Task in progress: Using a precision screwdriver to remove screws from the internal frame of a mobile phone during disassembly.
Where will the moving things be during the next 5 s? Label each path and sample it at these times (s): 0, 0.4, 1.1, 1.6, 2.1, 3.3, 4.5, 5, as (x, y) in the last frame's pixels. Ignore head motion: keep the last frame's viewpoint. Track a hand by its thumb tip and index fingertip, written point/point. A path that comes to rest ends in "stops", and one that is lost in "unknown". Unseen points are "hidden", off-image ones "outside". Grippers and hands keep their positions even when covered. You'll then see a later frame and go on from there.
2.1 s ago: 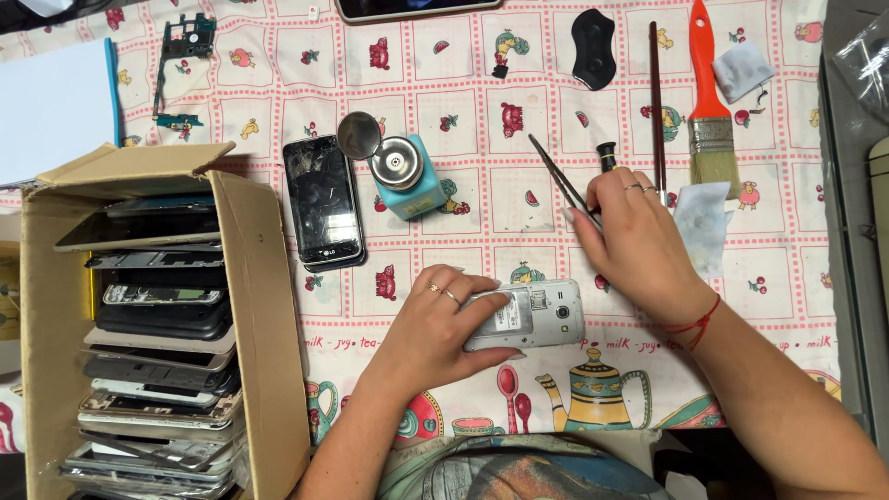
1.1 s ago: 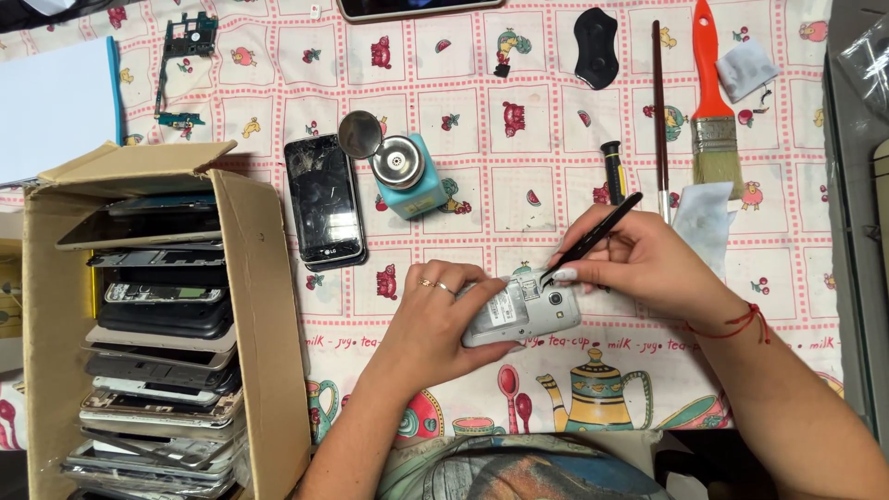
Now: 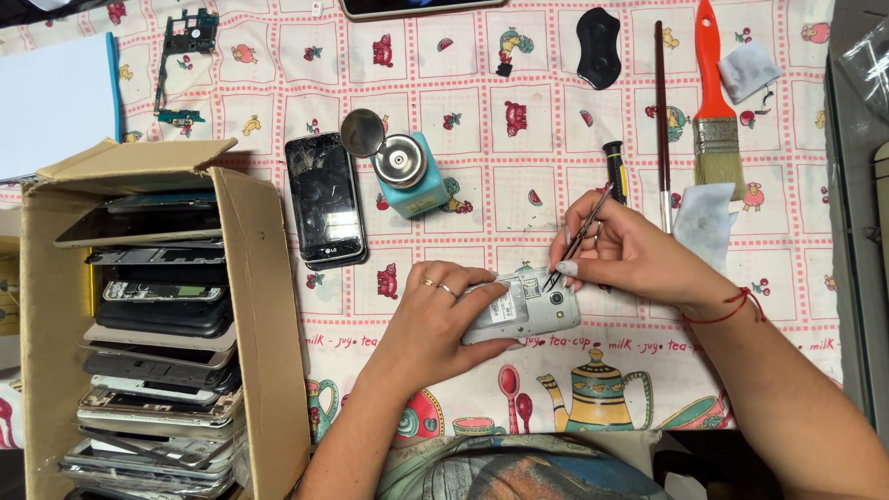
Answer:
white smartphone with cracked screen and no back cover: (517, 307) (516, 307) (517, 307) (515, 307) (513, 297) (516, 293) (467, 260) (481, 270)
black curved tweezers: (581, 235) (580, 235) (581, 234) (594, 210) (626, 186) (639, 179) (647, 176) (665, 179)
left hand: (508, 341)/(503, 290) (509, 340)/(504, 290) (509, 340)/(503, 291) (507, 354)/(494, 269) (499, 310)/(507, 307) (534, 320)/(527, 331) (437, 256)/(436, 232) (453, 265)/(463, 246)
right hand: (568, 269)/(569, 236) (567, 268)/(568, 238) (568, 267)/(568, 237) (574, 247)/(575, 214) (598, 213)/(608, 185) (610, 199)/(625, 178) (612, 197)/(612, 180) (630, 185)/(628, 180)

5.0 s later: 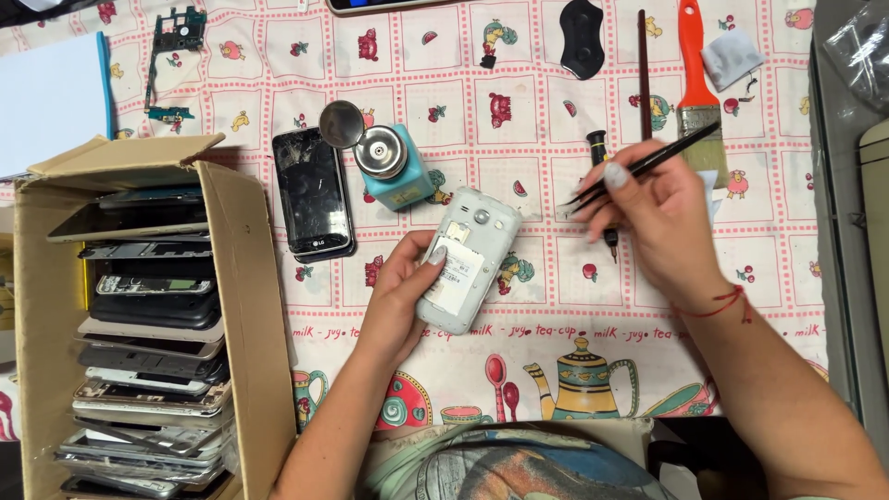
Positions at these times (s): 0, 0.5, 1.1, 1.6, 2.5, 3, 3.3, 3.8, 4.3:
white smartphone with cracked screen and no back cover: (465, 260) (479, 270) (521, 256) (528, 263) stops
black and yellow precision screwdriver: (604, 194) (604, 194) (688, 130) (615, 238) (610, 249) (621, 247) (615, 258) (617, 265) (612, 255)
left hand: (437, 255)/(448, 237) (420, 241)/(501, 234) (485, 188)/(582, 225) (494, 190)/(587, 232) (499, 195)/(591, 235) stops
right hand: (608, 172)/(608, 167) (600, 176)/(628, 172) (640, 152)/(660, 140) (602, 248)/(624, 241) (609, 262)/(622, 259) (618, 260)/(628, 256) (616, 263)/(628, 260) (619, 273)/(632, 267) (586, 260)/(605, 254)

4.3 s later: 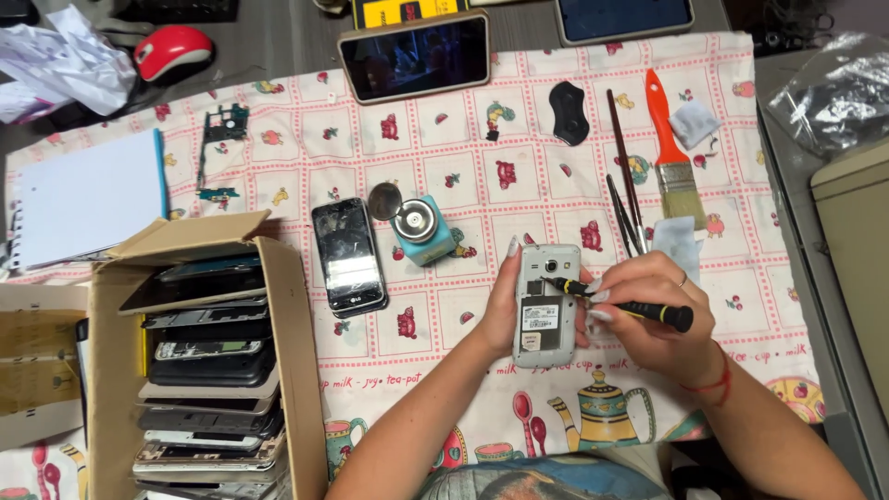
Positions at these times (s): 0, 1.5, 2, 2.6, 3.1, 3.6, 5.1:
black and yellow precision screwdriver: (620, 301) (563, 299) stops
left hand: (518, 248)/(596, 278) (510, 260)/(581, 275) (503, 257)/(574, 271) (499, 260)/(571, 263) (509, 266)/(579, 282) (507, 266)/(578, 279) (506, 263)/(575, 276)
right hand: (596, 302)/(610, 295) (613, 324)/(598, 313) (604, 337)/(577, 317) (627, 321)/(570, 289) (626, 302)/(613, 317) (604, 303)/(608, 300) (584, 310)/(605, 322)

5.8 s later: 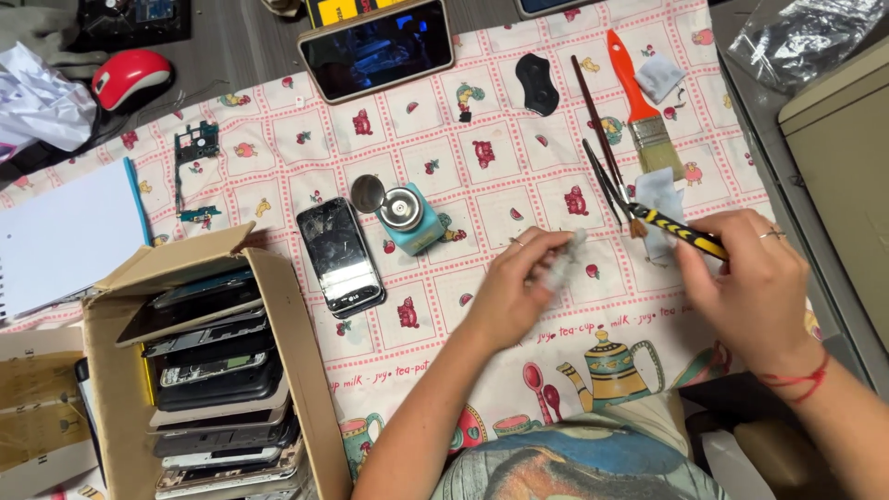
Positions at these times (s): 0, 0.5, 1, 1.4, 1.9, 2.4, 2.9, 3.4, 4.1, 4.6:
white smartphone with cracked screen and no back cover: (556, 267) (558, 320) (533, 283) (546, 282) (536, 285) (535, 261) (529, 281) (530, 286) (525, 271) (537, 269)
black and yellow precision screwdriver: (675, 229) (690, 252) (690, 264) stops
left hand: (554, 282)/(578, 238) (587, 293)/(559, 248) (559, 287)/(537, 227) (567, 310)/(563, 259) (564, 305)/(562, 264) (557, 291)/(556, 243) (554, 311)/(549, 266) (556, 310)/(553, 267) (498, 247)/(559, 230) (508, 237)/(570, 226)
right hand: (687, 241)/(700, 232) (696, 265)/(710, 259) (694, 276)/(704, 270) (694, 276)/(702, 271) (692, 275)/(702, 270) (692, 276)/(705, 270) (691, 276)/(702, 271) (691, 275)/(703, 268) (687, 269)/(696, 256) (684, 271)/(697, 258)

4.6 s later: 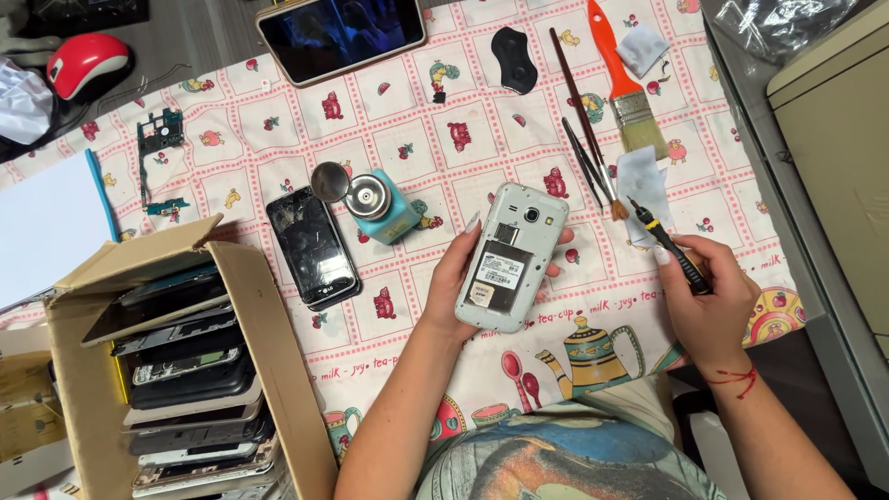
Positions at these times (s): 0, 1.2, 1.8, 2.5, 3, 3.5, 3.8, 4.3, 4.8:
black and yellow precision screwdriver: (668, 244) (613, 291) (605, 290) (581, 278) (577, 267) (570, 265) (571, 263) (567, 262) (563, 259)
left hand: (479, 226)/(546, 212) (478, 219)/(543, 211) (495, 235)/(534, 218) (483, 233)/(519, 213) (480, 230)/(521, 209) (479, 233)/(517, 208) (482, 236)/(516, 211) (478, 233)/(512, 210) (484, 239)/(518, 210)
right hand: (667, 254)/(679, 241) (617, 299)/(621, 289) (613, 305)/(640, 325) (585, 305)/(621, 313) (586, 297)/(608, 269) (620, 275)/(612, 307) (561, 280)/(617, 297) (571, 283)/(606, 293) (623, 268)/(606, 301)

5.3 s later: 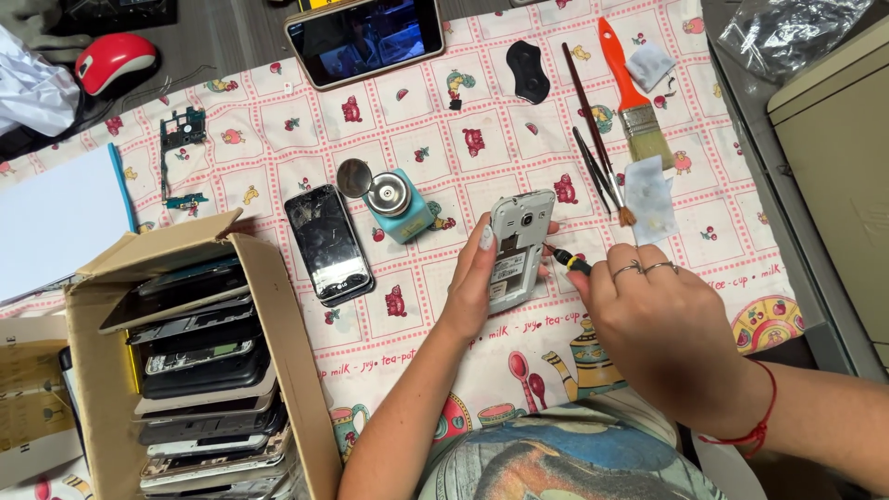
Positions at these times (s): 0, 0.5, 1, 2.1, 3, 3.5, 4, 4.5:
white smartphone with cracked screen and no back cover: (517, 251) (512, 250) (520, 256) (513, 252) (486, 241) (489, 243) (493, 241) (488, 235)
black and yellow precision screwdriver: (576, 264) (577, 264) (579, 270) (579, 264) (561, 257) (596, 255) (571, 228) (588, 200)
left hand: (494, 239)/(528, 213) (486, 240)/(521, 214) (493, 244)/(531, 216) (485, 240)/(518, 214) (449, 226)/(510, 201) (449, 225)/(509, 199) (453, 219)/(519, 202) (447, 201)/(513, 194)
right hand: (573, 275)/(619, 297) (567, 277)/(623, 310) (562, 291)/(623, 294) (562, 276)/(627, 299) (565, 281)/(590, 272) (571, 268)/(615, 239) (568, 243)/(560, 224) (591, 218)/(558, 186)

